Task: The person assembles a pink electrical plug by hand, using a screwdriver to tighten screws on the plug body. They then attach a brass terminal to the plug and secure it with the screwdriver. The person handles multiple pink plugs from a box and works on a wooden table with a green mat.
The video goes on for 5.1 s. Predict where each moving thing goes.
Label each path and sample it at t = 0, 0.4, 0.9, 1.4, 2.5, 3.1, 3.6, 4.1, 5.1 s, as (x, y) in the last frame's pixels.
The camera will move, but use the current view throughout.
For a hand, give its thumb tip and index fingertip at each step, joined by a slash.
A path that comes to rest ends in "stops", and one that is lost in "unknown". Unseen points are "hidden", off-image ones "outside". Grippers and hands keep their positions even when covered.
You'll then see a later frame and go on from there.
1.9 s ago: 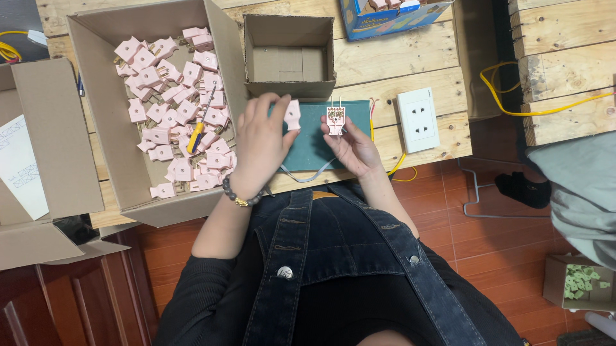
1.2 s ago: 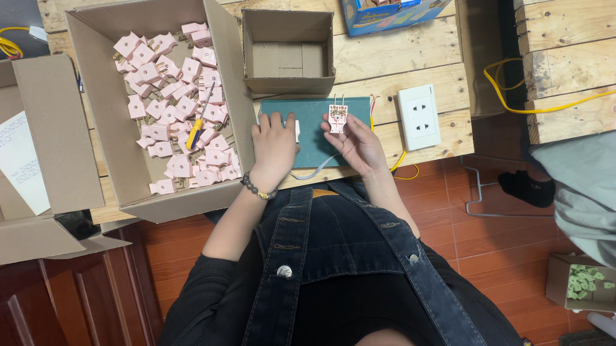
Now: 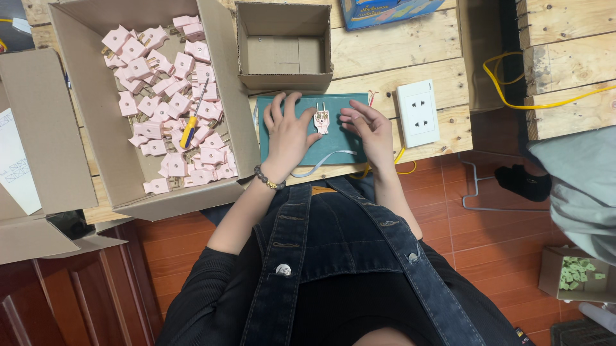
yellow and blue screwdriver: (193, 122) (193, 122) (193, 122) (193, 122) (193, 122) (192, 121) (175, 110) (230, 158) (282, 172)
brass terminal pin: (318, 111) (318, 111) hidden hidden (320, 122) (332, 122) (337, 117) (346, 125) (352, 131)
left hand: (317, 136)/(313, 113) (317, 115)/(313, 111) (322, 100)/(313, 110) (322, 101)/(317, 112) (333, 119)/(325, 127) (194, 136)/(182, 131) (180, 121)/(169, 121) (236, 173)/(232, 152) (283, 184)/(266, 167)
right hand: (352, 115)/(350, 101) (327, 131)/(332, 114) (322, 128)/(325, 122) (324, 129)/(325, 123) (331, 133)/(324, 127) (337, 121)/(331, 114) (344, 116)/(336, 110) (352, 121)/(345, 115) (356, 130)/(355, 125)

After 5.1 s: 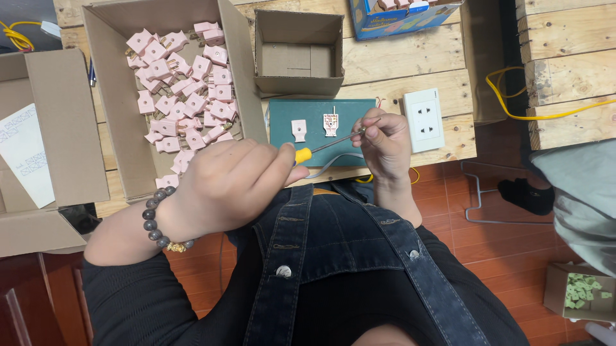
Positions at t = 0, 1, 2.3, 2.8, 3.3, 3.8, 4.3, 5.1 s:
yellow and blue screwdriver: (301, 156) (308, 153) (302, 139) (302, 127) (306, 124) (302, 125) (290, 119) (258, 120)
brass terminal pin: (363, 129) (370, 125) (360, 118) (356, 126) (364, 118) (358, 121) (355, 114) (352, 115)
left hand: (302, 167)/(288, 150) (314, 166)/(276, 165) (305, 151)/(299, 129) (308, 114)/(268, 128) (304, 139)/(290, 120) (307, 123)/(275, 126) (289, 117)/(263, 117) (256, 123)/(247, 119)
right hand: (367, 128)/(366, 123) (372, 128)/(372, 124) (364, 119)/(364, 117) (360, 125)/(359, 126) (369, 117)/(368, 115) (367, 119)/(365, 120) (362, 111)/(355, 108) (357, 111)/(352, 116)

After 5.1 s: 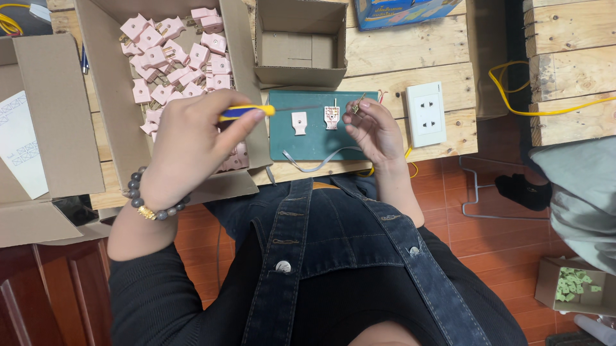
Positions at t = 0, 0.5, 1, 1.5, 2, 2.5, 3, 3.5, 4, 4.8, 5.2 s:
yellow and blue screwdriver: (260, 111) (199, 123) (207, 136) stops
brass terminal pin: (355, 108) (355, 111) (352, 117) (348, 123) (324, 113) (317, 118) hidden hidden hidden hidden (318, 114)
brass terminal pin: (336, 106) (336, 106) (336, 106) (336, 106) (336, 106) (332, 103) (331, 103) (335, 104) (343, 101) (331, 130) (325, 127)
left hand: (259, 114)/(249, 110) (199, 132)/(189, 125) (322, 136)/(323, 125) (346, 126)/(345, 120) (324, 117)/(321, 112) (314, 128)/(312, 118) (329, 132)/(323, 106) (330, 132)/(327, 108) (331, 129)/(324, 103) (332, 135)/(327, 127) (320, 134)/(317, 127)
right hand: (360, 104)/(355, 108) (359, 109)/(359, 107) (357, 112)/(355, 111) (350, 117)/(345, 117) (345, 105)/(343, 100) (329, 99)/(333, 95) (325, 101)/(333, 100) (330, 100)/(336, 99) (339, 92)/(348, 87) (343, 105)/(333, 105) (328, 124)/(321, 124)

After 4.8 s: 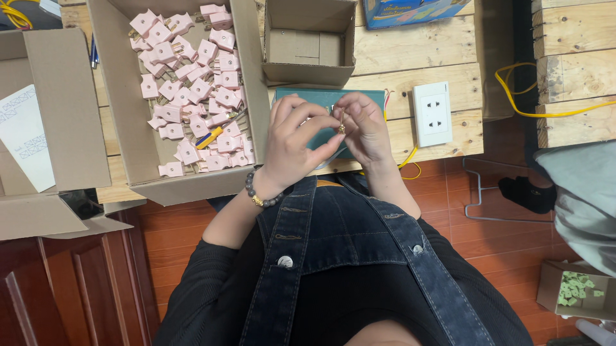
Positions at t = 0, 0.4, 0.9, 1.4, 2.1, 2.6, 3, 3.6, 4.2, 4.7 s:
yellow and blue screwdriver: (216, 133) (216, 133) (216, 133) (214, 133) (207, 137) (240, 121) (276, 149) (298, 147) (297, 146) (290, 138)
brass terminal pin: (341, 127) (334, 124) (334, 119) (354, 99) (360, 98) (362, 106) (360, 113) (363, 113) (367, 117) (365, 118)
left hand: (342, 132)/(338, 125) (331, 130)/(327, 124) (290, 122)/(284, 113) (206, 143)/(202, 137) (206, 151)/(194, 140) (244, 132)/(235, 111) (277, 162)/(268, 149) (298, 159)/(300, 146) (309, 157)/(282, 139) (289, 154)/(281, 131)
right hand: (352, 103)/(342, 103) (336, 123)/(329, 122) (334, 121)/(326, 119) (358, 103)/(345, 102) (363, 103)/(351, 100) (363, 112)/(354, 108) (360, 118)/(355, 113) (361, 121)/(364, 114) (364, 123)/(368, 122) (359, 124)/(364, 123)

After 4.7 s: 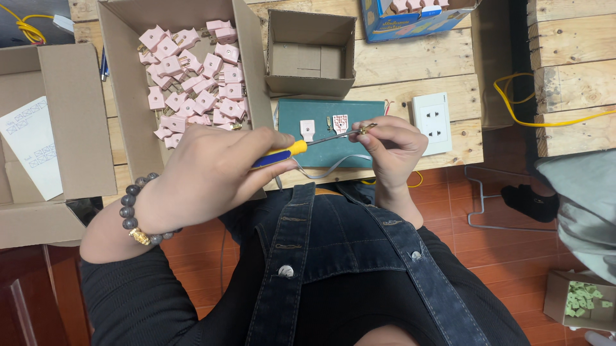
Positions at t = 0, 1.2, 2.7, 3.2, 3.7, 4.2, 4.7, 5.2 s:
yellow and blue screwdriver: (293, 149) (305, 151) (296, 146) (291, 144) (285, 138) (283, 144) (203, 114) (206, 130)
brass terminal pin: (365, 129) (374, 118) (380, 125) (378, 135) (372, 132) (368, 131) (362, 110) (376, 119)
left hand: (291, 164)/(284, 142) (290, 149)/(298, 147) (299, 155)/(292, 141) (289, 145)/(294, 134) (280, 146)/(285, 130) (277, 130)/(277, 168) (199, 115)/(199, 111) (234, 128)/(235, 118)
right hand: (359, 134)/(364, 133) (376, 124)/(374, 127) (375, 132)/(382, 127) (371, 142)/(381, 138) (365, 139)/(375, 134) (360, 138)/(370, 134) (367, 117)/(359, 116) (380, 124)/(370, 120)

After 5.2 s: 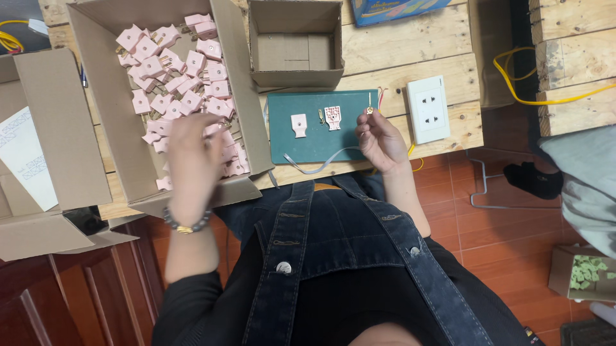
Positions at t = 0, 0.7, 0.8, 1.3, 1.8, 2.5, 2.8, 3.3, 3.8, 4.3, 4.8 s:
yellow and blue screwdriver: (193, 133) (200, 147) stops
brass terminal pin: (370, 109) (357, 134) (360, 132) (363, 115) (359, 111) (353, 106) (353, 106) (353, 106) (353, 106) (356, 108) (363, 108)
yellow cable with stripped wires: (380, 104) (380, 104) (380, 104) (380, 104) (392, 117) (374, 144) (347, 161) (332, 156) (323, 157) (321, 151) (321, 149)
left hand: (221, 130)/(221, 119) (358, 117)/(365, 109) (363, 115)/(367, 112) (364, 104)/(364, 102) (355, 93)/(355, 94) (370, 124)/(372, 116) (351, 130)/(349, 116) (337, 119)/(336, 117) (331, 121)/(324, 121) (325, 121)/(318, 121) (330, 125)/(320, 125)
right hand: (375, 114)/(363, 110) (363, 137)/(353, 137) (364, 136)/(354, 136) (367, 120)/(361, 121) (377, 124)/(381, 123) (360, 149)/(363, 143) (349, 131)/(354, 119) (352, 109)/(351, 110) (361, 99)/(364, 98) (358, 102)/(357, 101) (362, 93)/(367, 96)

